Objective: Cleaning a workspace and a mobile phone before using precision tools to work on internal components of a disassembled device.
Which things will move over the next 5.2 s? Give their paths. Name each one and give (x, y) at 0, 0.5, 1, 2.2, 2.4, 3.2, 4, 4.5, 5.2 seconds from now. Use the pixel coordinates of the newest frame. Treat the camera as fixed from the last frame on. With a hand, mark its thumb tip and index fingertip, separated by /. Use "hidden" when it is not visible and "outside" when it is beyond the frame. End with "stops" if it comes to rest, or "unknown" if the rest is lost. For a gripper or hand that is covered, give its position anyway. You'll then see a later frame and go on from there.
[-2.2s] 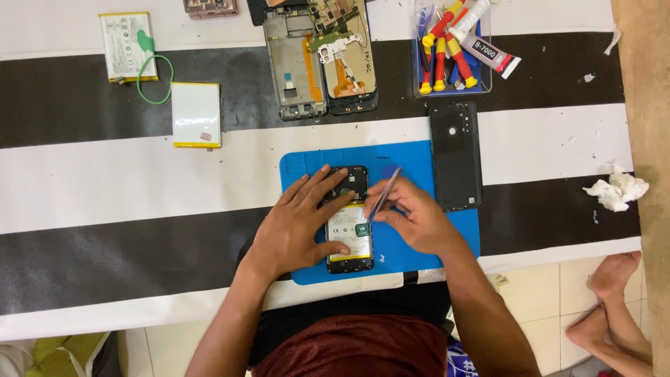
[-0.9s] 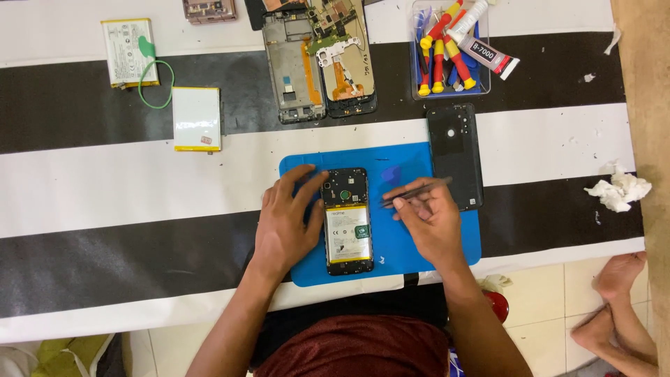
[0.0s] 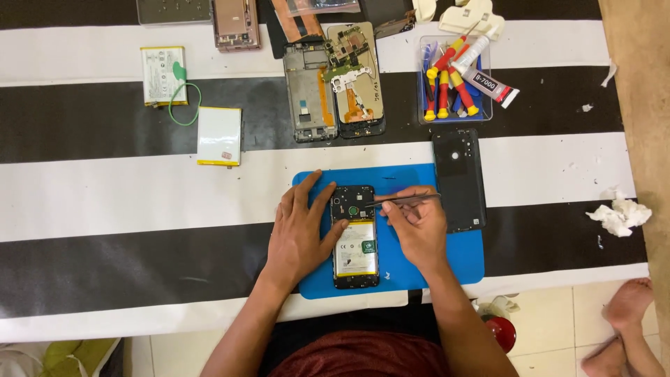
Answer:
metal tweezers: (404, 199) (401, 198) (398, 198) (385, 167) (371, 160) (375, 169) stops
red and yellow screwdriver: (462, 91) (462, 91) (462, 91) (462, 91) (462, 91) (456, 80) (459, 86) (481, 124) (340, 181)
left hand: (345, 224)/(333, 187) (351, 215)/(341, 186) (343, 191)/(344, 186) (333, 185)/(342, 176) (332, 185)/(342, 177) (332, 186)/(344, 177) (332, 186)/(343, 177) (343, 190)/(353, 179) (348, 177)/(349, 153)
right hand: (384, 204)/(396, 198) (385, 205)/(396, 198) (382, 205)/(393, 195) (390, 179)/(385, 163) (386, 177)/(380, 164) (431, 107)/(439, 105) (459, 105)/(471, 100) (478, 135)/(487, 133) (483, 102)/(491, 84)

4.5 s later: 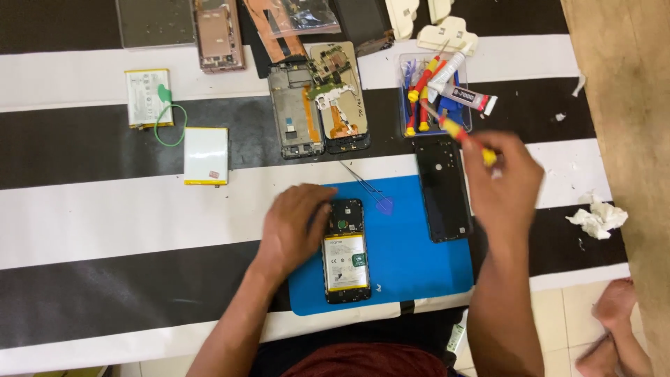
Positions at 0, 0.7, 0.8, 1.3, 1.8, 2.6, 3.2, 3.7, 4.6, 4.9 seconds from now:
red and yellow screwdriver: (461, 136) (328, 196) (327, 196) (322, 193) stops
B-7000 glue tube: (469, 98) (458, 98) (458, 97) (398, 120) stops
clear plastic tool box: (434, 94) (434, 94) (434, 94) (433, 97) (410, 101) (398, 111) stops
black phone back cover: (443, 188) (443, 188) (443, 188) (443, 188) (437, 197) (436, 189) (427, 189) stops
clear suction cup with ring: hidden hidden hidden hidden hidden hidden hidden (410, 77) (395, 98) (380, 95)
left hand: (331, 205)/(341, 193) (335, 191)/(336, 168) (335, 192)/(336, 169) (331, 187)/(333, 168) stops
right hand: (459, 147)/(467, 145) (462, 114)/(469, 97) (452, 117)/(468, 103) (459, 107)/(465, 92) (443, 112)/(441, 95) (432, 124)/(431, 106) (402, 94)/(406, 89) (408, 72)/(414, 83) (393, 105)/(397, 92) (431, 100)/(433, 97)

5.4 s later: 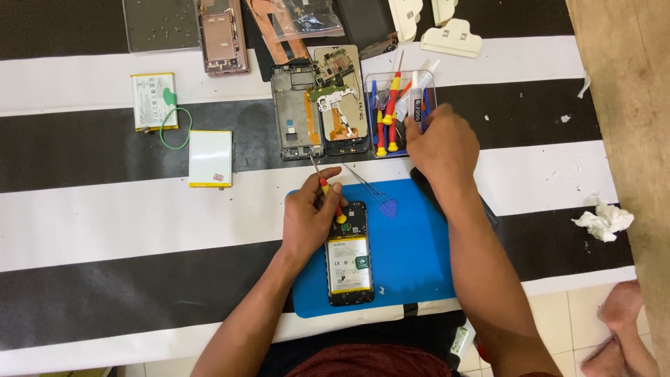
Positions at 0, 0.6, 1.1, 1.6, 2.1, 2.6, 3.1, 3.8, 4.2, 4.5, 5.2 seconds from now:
red and yellow screwdriver: (329, 193) (328, 194) (330, 196) (331, 196) (330, 194) (329, 197) (316, 201) (292, 195) (300, 187) (314, 197) (319, 206)
red and yellow screwdriver: (393, 133) (393, 133) (393, 133) (393, 133) (393, 120) (375, 202) (346, 222) (398, 122) (391, 124) stops
red and yellow screwdriver: (393, 99) (396, 111) (398, 129) (395, 126) hidden hidden hidden hidden (384, 130) (349, 223) (349, 230)
left hand: (337, 189)/(340, 171) (336, 189)/(339, 170) (341, 190)/(340, 170) (343, 191)/(341, 172) (341, 190)/(341, 172) (342, 190)/(354, 179) (337, 190)/(348, 189) (291, 167)/(313, 166) (312, 176)/(325, 165) (332, 184)/(344, 173) (342, 199)/(349, 195)
right hand: (406, 122)/(425, 127) (389, 128)/(401, 139) (397, 141)/(408, 146) (403, 132)/(405, 129) (388, 131)/(401, 137) (374, 216)/(374, 213) (352, 238)/(353, 238) (396, 136)/(411, 137) (379, 155)/(386, 156) (357, 240)/(353, 238) (354, 249)/(351, 246)

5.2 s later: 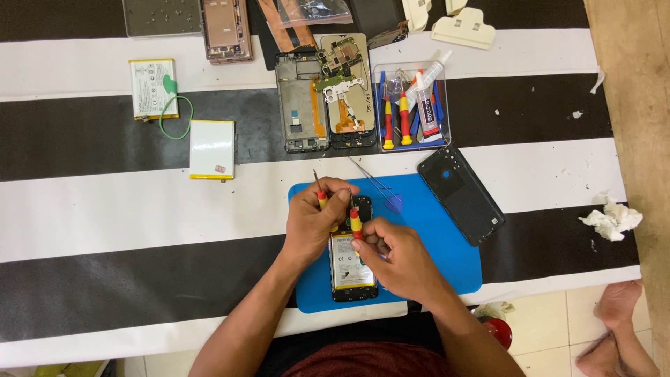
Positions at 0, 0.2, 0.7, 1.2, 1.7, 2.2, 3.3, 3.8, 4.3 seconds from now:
metal tweezers: (372, 178) (372, 178) (372, 178) (372, 178) (372, 178) (372, 178) (371, 178) (432, 175) (415, 177)
red and yellow screwdriver: (323, 201) (323, 201) (350, 214) (350, 220) (350, 221) (331, 208) (321, 210) (350, 203) (358, 204)
red and yellow screwdriver: (356, 227) (356, 229) (360, 216) (362, 222) (361, 221) (413, 120) stops
left hand: (347, 194)/(355, 190) (350, 193)/(356, 189) (353, 193)/(377, 187) (364, 204)/(376, 190) (358, 197)/(369, 184) (331, 188)/(335, 162) (319, 191)/(335, 182) (352, 201)/(360, 176) (360, 205)/(364, 180)
right hand: (359, 245)/(355, 242) (360, 244)/(354, 242) (358, 231)/(360, 235) (358, 236)/(361, 243) (361, 233)/(363, 240) (393, 166)/(408, 147) (393, 188)/(391, 181) (404, 181)/(408, 182) (388, 181)/(407, 174)

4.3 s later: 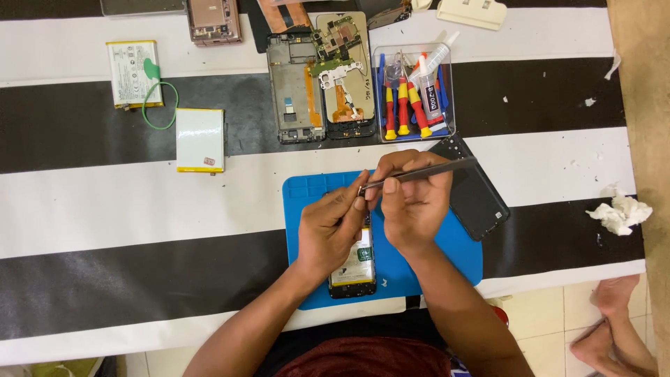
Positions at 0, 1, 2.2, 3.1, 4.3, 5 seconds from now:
metal tweezers: (419, 174) (421, 196) (405, 203) (416, 205) (410, 206) (408, 210)
right hand: (389, 176)/(409, 168) (387, 183)/(419, 187) (377, 182)/(402, 196) (384, 188)/(417, 200) (381, 187)/(408, 200) (379, 188)/(407, 203)

